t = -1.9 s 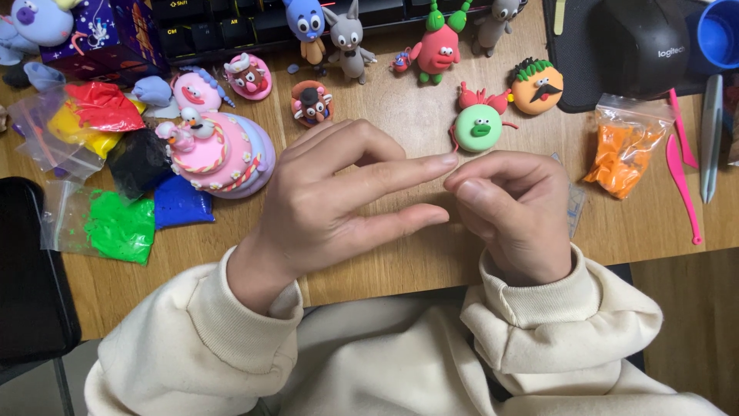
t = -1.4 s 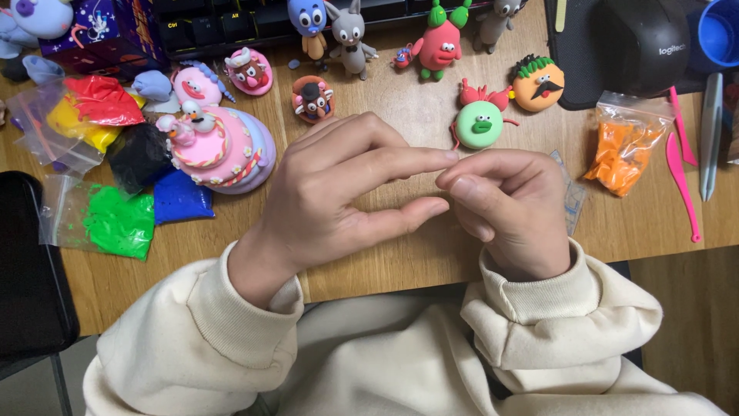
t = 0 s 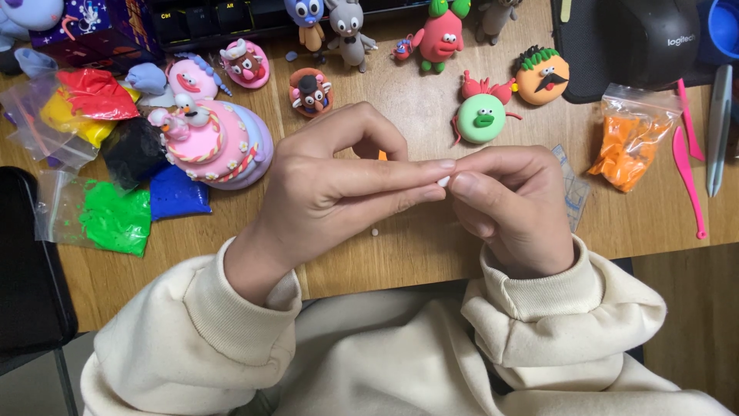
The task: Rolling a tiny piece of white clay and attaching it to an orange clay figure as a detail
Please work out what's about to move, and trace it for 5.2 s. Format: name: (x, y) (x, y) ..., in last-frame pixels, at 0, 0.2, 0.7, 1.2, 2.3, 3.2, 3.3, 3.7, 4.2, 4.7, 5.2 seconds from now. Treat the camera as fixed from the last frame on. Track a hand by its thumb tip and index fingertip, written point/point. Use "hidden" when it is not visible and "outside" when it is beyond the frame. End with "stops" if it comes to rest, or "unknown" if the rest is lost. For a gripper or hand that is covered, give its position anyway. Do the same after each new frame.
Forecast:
small white clay piece: (443, 181) (438, 181) (418, 188) (426, 192) (430, 194) (440, 186) stops
right hand: (459, 177)/(445, 172) (451, 176)/(441, 177) (474, 168)/(437, 172) (462, 183)/(436, 181) (461, 188)/(437, 182) (450, 184)/(443, 176) (452, 184)/(442, 175) (457, 181)/(451, 186) (456, 183)/(443, 177) (471, 173)/(439, 180) (452, 178)/(442, 179)

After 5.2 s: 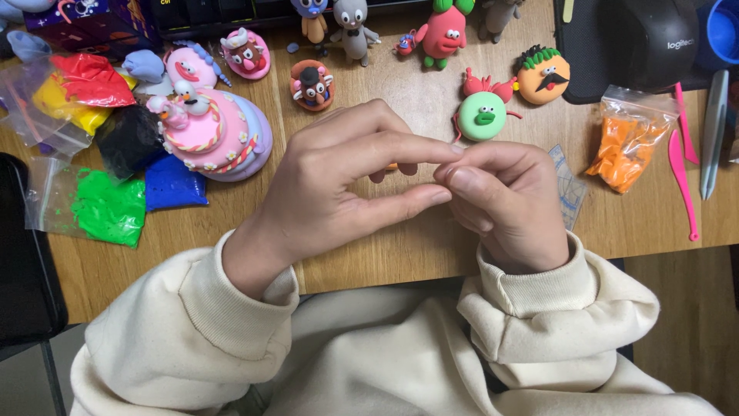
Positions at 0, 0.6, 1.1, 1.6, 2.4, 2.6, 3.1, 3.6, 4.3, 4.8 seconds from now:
left hand: (443, 192)/(453, 153) (440, 181)/(457, 151) (439, 177)/(457, 155) (442, 179)/(458, 146) (439, 174)/(453, 145) (439, 176)/(451, 148) (439, 179)/(449, 150) (439, 179)/(449, 154) (433, 180)/(437, 169) (437, 179)/(448, 159)

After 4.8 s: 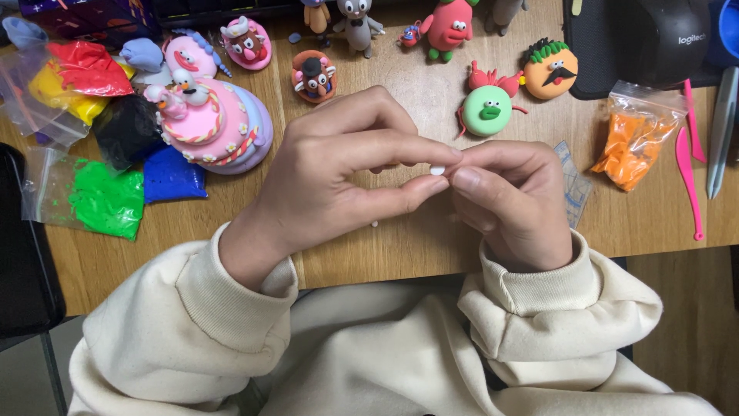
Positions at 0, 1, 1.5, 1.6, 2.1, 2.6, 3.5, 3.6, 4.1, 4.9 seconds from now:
small white clay piece: (436, 170) (438, 183) (456, 156) (464, 148) (457, 157) (453, 168) stops
left hand: (443, 175)/(455, 155) (446, 176)/(458, 160) (444, 172)/(456, 140) (445, 166)/(449, 142) (447, 163)/(461, 136) (441, 170)/(465, 151) (446, 176)/(463, 150) (445, 177)/(462, 152) (453, 190)/(465, 147) (447, 177)/(465, 148)
right hand: (460, 173)/(449, 167) (447, 186)/(430, 177) (460, 161)/(443, 163) (470, 156)/(448, 152) (466, 166)/(444, 158) (491, 148)/(459, 194) (461, 171)/(438, 177) (458, 174)/(439, 178) (475, 162)/(452, 173) (488, 156)/(444, 176)

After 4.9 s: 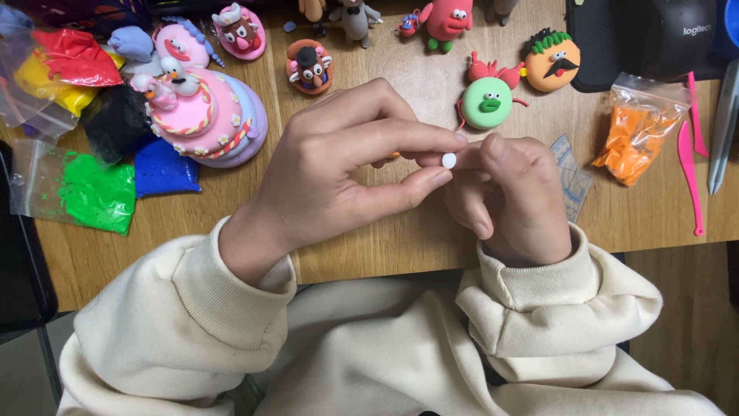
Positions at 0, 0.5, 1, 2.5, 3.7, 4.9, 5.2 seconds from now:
right hand: (487, 147)/(442, 168) (461, 159)/(432, 159) (465, 159)/(446, 187) (453, 162)/(437, 162) (466, 152)/(434, 156) (451, 164)/(441, 171) (468, 155)/(439, 163)

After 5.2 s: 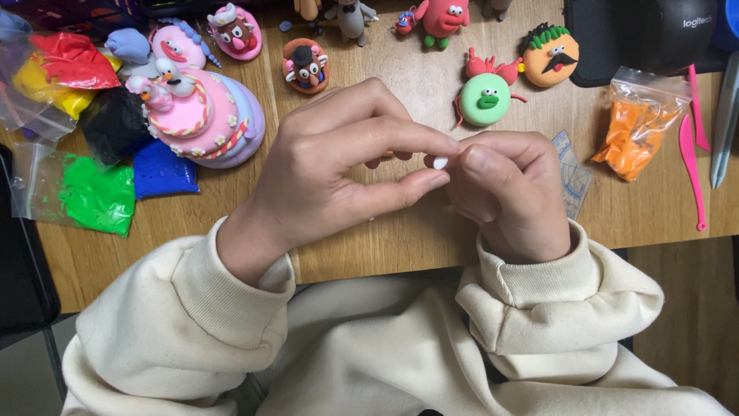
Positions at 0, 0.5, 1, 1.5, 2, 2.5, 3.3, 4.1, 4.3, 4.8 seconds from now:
small white clay piece: (440, 163) (435, 158) (432, 149) hidden hidden hidden hidden (441, 153) stops
left hand: (444, 168)/(453, 144) (446, 163)/(438, 151) (443, 153)/(438, 139) (440, 157)/(448, 138) (442, 166)/(452, 135) (435, 170)/(452, 147) (435, 169)/(446, 145) (435, 161)/(455, 138) (434, 162)/(450, 140) (434, 164)/(447, 143)
right hand: (468, 154)/(439, 162) (464, 153)/(440, 158) (465, 156)/(447, 148) (444, 157)/(430, 156) (444, 155)/(430, 158) (445, 163)/(427, 165) (444, 157)/(435, 159) (470, 141)/(461, 182) (463, 151)/(442, 158) (456, 156)/(441, 157)

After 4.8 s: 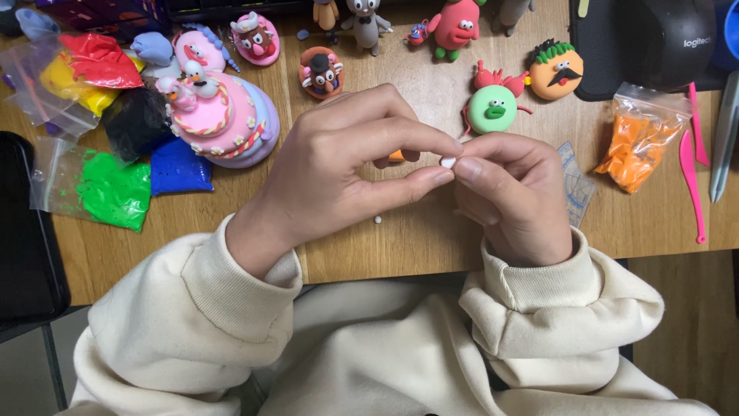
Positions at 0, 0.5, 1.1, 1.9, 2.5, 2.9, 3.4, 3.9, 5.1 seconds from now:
small white clay piece: (448, 162) (447, 202) (421, 219) (425, 223) (412, 210) (410, 204) (416, 205) (414, 220) (405, 231)
left hand: (445, 168)/(458, 147) (364, 172)/(372, 143) (420, 227)/(418, 209) (419, 227)/(419, 214) (404, 215)/(406, 205) (400, 209)/(403, 202) (396, 207)/(408, 199) (413, 234)/(421, 209) (413, 236)/(413, 217)
right hand: (464, 161)/(450, 163) (451, 200)/(452, 202) (435, 219)/(425, 222) (438, 221)/(426, 224) (419, 215)/(422, 209) (420, 212)/(423, 202) (423, 206)/(425, 205) (429, 217)/(424, 220) (433, 217)/(427, 218)

